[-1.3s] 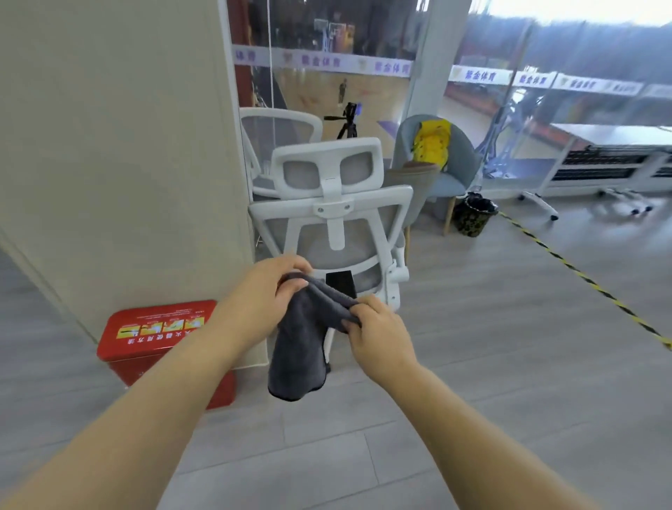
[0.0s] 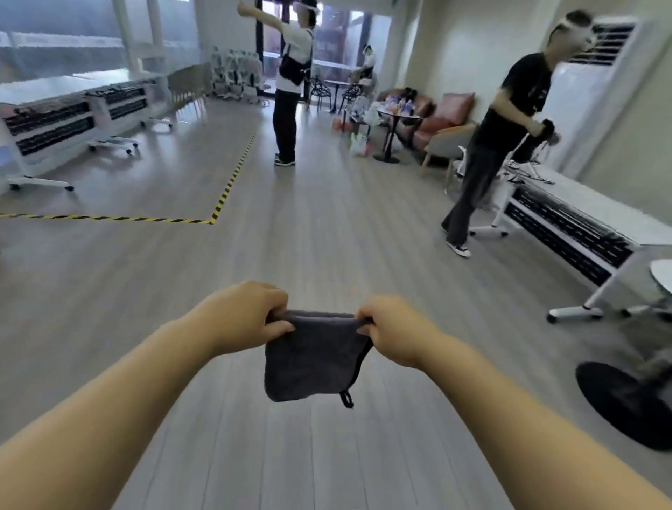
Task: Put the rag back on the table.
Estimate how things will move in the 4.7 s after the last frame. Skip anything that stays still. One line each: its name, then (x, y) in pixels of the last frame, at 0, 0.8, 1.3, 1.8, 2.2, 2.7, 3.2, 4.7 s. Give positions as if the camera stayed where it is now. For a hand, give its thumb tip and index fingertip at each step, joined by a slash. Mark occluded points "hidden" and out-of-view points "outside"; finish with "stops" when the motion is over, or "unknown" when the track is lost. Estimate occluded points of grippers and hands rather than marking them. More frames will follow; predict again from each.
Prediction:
dark gray rag: (315, 354) (524, 271) (601, 296) outside outside outside outside outside
left hand: (297, 319)/(275, 319) (509, 258)/(501, 241) (599, 270)/(595, 270) outside outside outside outside outside
right hand: (361, 323)/(356, 330) (575, 278)/(566, 274) (659, 303)/(652, 299) outside outside outside outside outside

